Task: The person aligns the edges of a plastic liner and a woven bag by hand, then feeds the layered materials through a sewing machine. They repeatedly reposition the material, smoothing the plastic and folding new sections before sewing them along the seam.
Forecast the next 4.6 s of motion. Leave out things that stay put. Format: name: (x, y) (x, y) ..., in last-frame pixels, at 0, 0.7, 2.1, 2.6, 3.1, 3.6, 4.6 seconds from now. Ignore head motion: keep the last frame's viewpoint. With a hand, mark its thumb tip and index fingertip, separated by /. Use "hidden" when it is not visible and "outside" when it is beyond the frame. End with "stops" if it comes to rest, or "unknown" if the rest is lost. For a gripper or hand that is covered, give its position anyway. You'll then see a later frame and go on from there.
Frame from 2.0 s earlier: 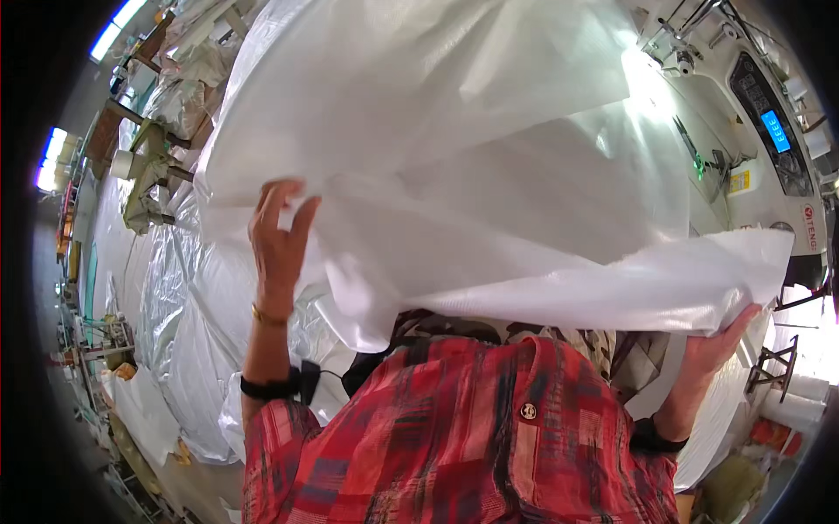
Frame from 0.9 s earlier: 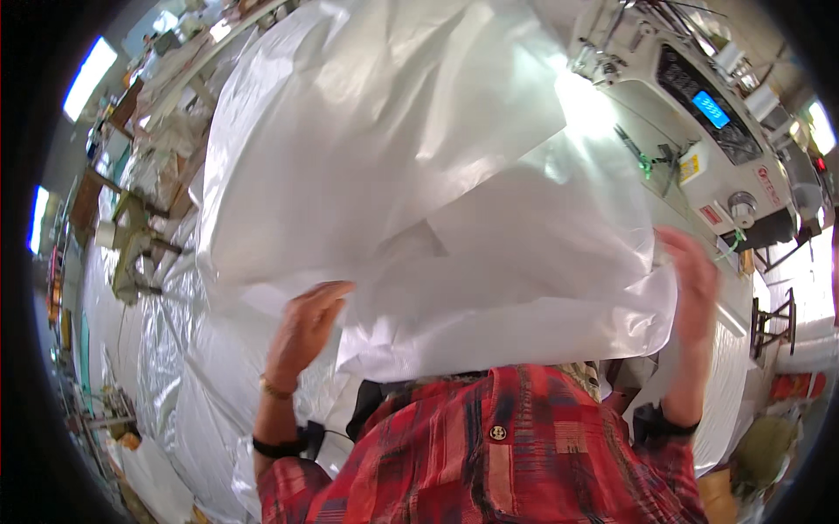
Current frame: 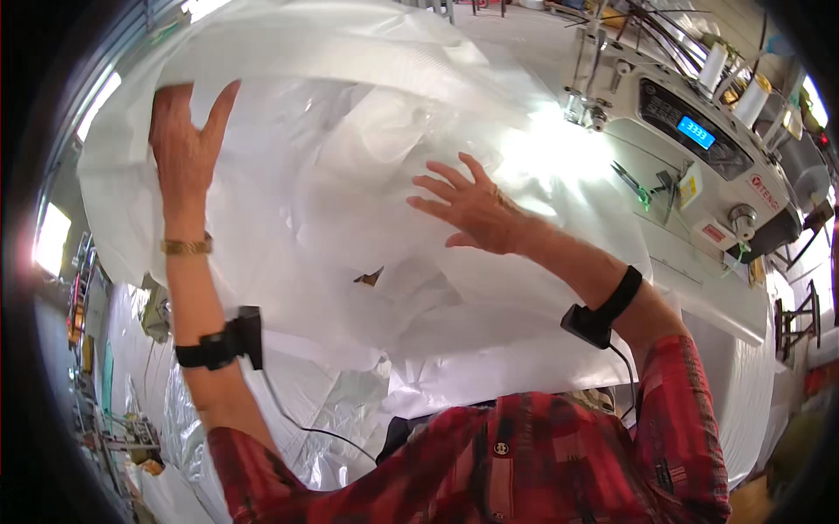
white woven bag: (367, 196) (423, 232) stops
clear plastic liner: (406, 170) (480, 277) (485, 298) (447, 252) (455, 290) (452, 289) (509, 298)
left hand: (230, 91)/(198, 73) (353, 264)/(354, 251) (289, 285)/(289, 292) (189, 194)/(195, 190) (241, 247)/(241, 248) (232, 283)/(254, 265) (432, 331)/(438, 325)
right hand: (437, 219)/(416, 193) (458, 436)/(409, 422) (598, 289)/(600, 294) (612, 301)/(601, 287) (675, 319)/(657, 299) (709, 302)/(672, 283) (581, 352)/(572, 358)

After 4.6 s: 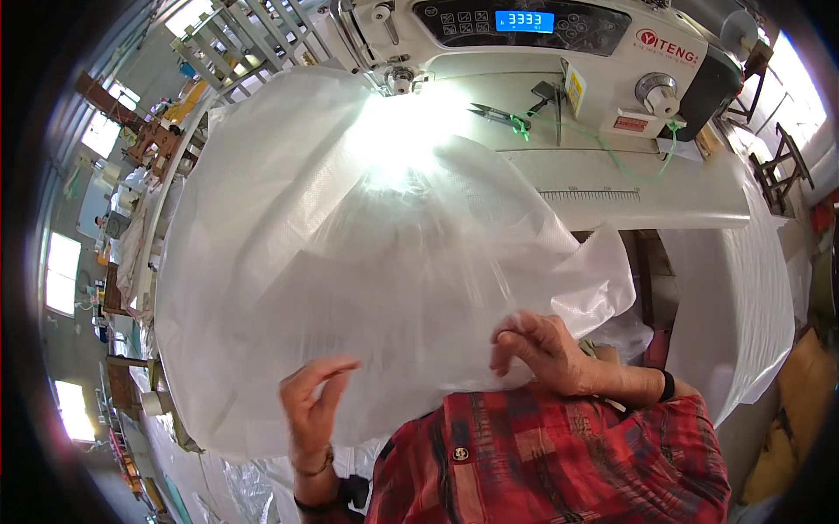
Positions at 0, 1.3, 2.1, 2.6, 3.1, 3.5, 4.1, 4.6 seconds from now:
clear plastic liner: (406, 308) (409, 281) (385, 292) (346, 262) (274, 276) (309, 318) (344, 191) (327, 207)
left hand: (341, 373)/(346, 364) (359, 309)/(370, 314) (293, 253)/(293, 264) (244, 153)/(244, 175) (297, 143)/(286, 166) (280, 210)/(263, 218) (331, 327)/(326, 309) (386, 305)/(376, 290)
right hand: (501, 338)/(499, 344) (445, 271)/(442, 291) (481, 320)/(492, 336) (447, 388)/(459, 379) (345, 426)/(338, 413) (331, 263)/(328, 226) (302, 261)/(310, 255) (275, 185)/(292, 208)

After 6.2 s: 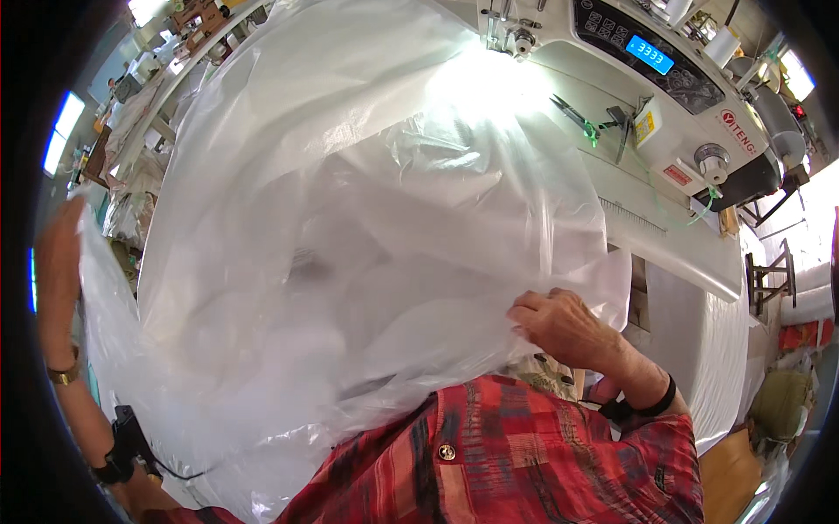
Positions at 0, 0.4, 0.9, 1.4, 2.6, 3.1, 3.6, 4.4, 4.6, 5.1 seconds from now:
white woven bag: (367, 210) (367, 210) (367, 210) (367, 210) (397, 181) (388, 170) (392, 170) (356, 170) (353, 169) (344, 175)
clear plastic liner: (315, 341) (403, 300) (455, 242) (455, 235) (450, 212) (452, 204) (454, 198) (440, 198) (451, 200) (410, 211)
left hand: (80, 276)/(79, 252) (359, 240)/(375, 216) (475, 227)/(465, 220) (444, 231)/(449, 240) (433, 208)/(439, 217) (460, 218)/(458, 225) (465, 223)/(462, 227) (484, 247)/(475, 257) (477, 250)/(467, 260) (430, 251)/(419, 259)
right hand: (521, 333)/(519, 317) (475, 352)/(463, 338) (442, 370)/(437, 355) (451, 360)/(427, 344) (592, 295)/(589, 288) (541, 311)/(515, 296) (553, 272)/(530, 276) (480, 351)/(490, 336) (464, 357)/(473, 342) (543, 333)/(534, 297)

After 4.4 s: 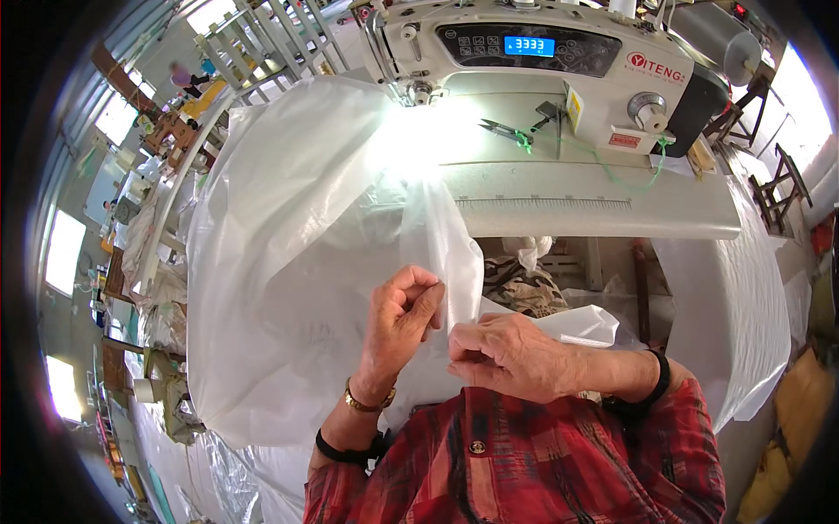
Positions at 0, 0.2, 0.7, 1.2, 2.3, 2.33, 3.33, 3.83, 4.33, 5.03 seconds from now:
white woven bag: (321, 255) (324, 253) (325, 257) (303, 236) (304, 248) (304, 243) (307, 213) (290, 214) (312, 250) (306, 274)
clear plastic liner: (393, 255) (402, 255) (376, 272) (338, 239) (348, 263) (348, 260) (358, 218) (356, 205) (371, 251) (370, 305)
left hand: (442, 284)/(440, 294) (437, 288)/(434, 298) (402, 299)/(396, 309) (368, 297)/(363, 295) (414, 345)/(420, 308) (414, 344)/(420, 307) (398, 251)/(406, 237) (412, 172)/(417, 169) (403, 348)/(386, 303) (363, 464)/(370, 446)
right hand: (459, 371)/(465, 357) (451, 380)/(456, 365) (503, 342)/(487, 314) (387, 345)/(368, 326) (415, 177)/(416, 172) (413, 177)/(415, 172) (415, 184)/(431, 169) (435, 175)/(431, 165) (430, 167)/(427, 141) (426, 317)/(420, 310)

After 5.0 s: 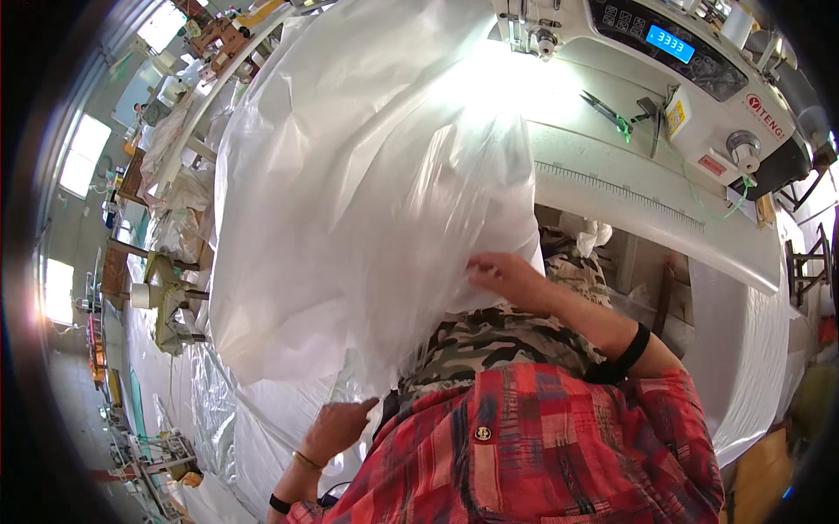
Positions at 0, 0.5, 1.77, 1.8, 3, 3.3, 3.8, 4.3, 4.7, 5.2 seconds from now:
white woven bag: (354, 203) (354, 203) (369, 219) (369, 223) (355, 301) (344, 297) (350, 289) (334, 210) (350, 211) (343, 270)
clear plastic liner: (413, 249) (433, 244) (431, 258) (430, 261) (425, 323) (426, 326) (424, 314) (392, 262) (391, 273) (397, 308)
left hand: (364, 417)/(375, 399) (470, 301)/(453, 261) (415, 333)/(425, 330) (415, 335)/(425, 332) (438, 402)/(438, 402) (434, 406)/(442, 400) (444, 394)/(431, 405) (320, 379)/(322, 369) (421, 400)/(416, 399) (436, 392)/(435, 395)
right hand: (472, 277)/(465, 267) (452, 319)/(453, 319) (510, 329)/(492, 320) (512, 335)/(493, 325) (465, 436)/(478, 431) (450, 443)/(455, 432) (445, 434)/(444, 424) (423, 265)/(428, 209) (423, 337)/(408, 319) (459, 353)/(467, 356)

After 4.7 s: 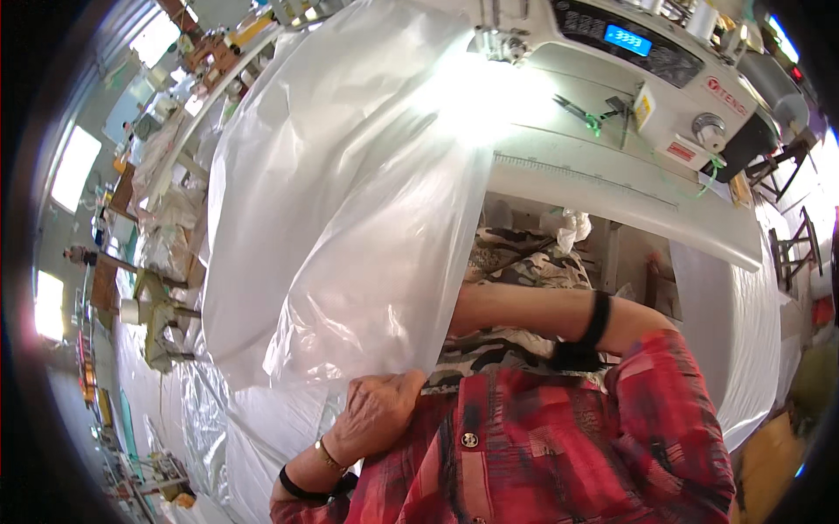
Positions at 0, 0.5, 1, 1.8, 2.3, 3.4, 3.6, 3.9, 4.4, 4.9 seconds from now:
white woven bag: (341, 210) (337, 263) (328, 278) (344, 203) (339, 191) (363, 168) (363, 168) (364, 152) (357, 143) (344, 147)
clear plastic liner: (380, 269) (387, 301) (382, 309) (401, 257) (406, 243) (425, 221) (423, 209) (428, 183) (427, 155) (411, 147)
left hand: (413, 390)/(409, 388) (428, 383)/(428, 388) (433, 389)/(435, 405) (406, 394)/(414, 391) (433, 405)/(440, 398) (437, 372)/(445, 367) (440, 342)/(445, 337) (453, 288)/(452, 288) (469, 198)/(468, 199) (479, 125)/(479, 129)
right hand: (413, 332)/(398, 316) (449, 341)/(457, 346) (419, 358)/(421, 367) (406, 361)/(418, 376) (472, 245)/(481, 267) (480, 147)/(491, 123) (480, 145)/(491, 121) (478, 139)/(487, 119) (475, 148)/(487, 117) (494, 138)/(486, 121)

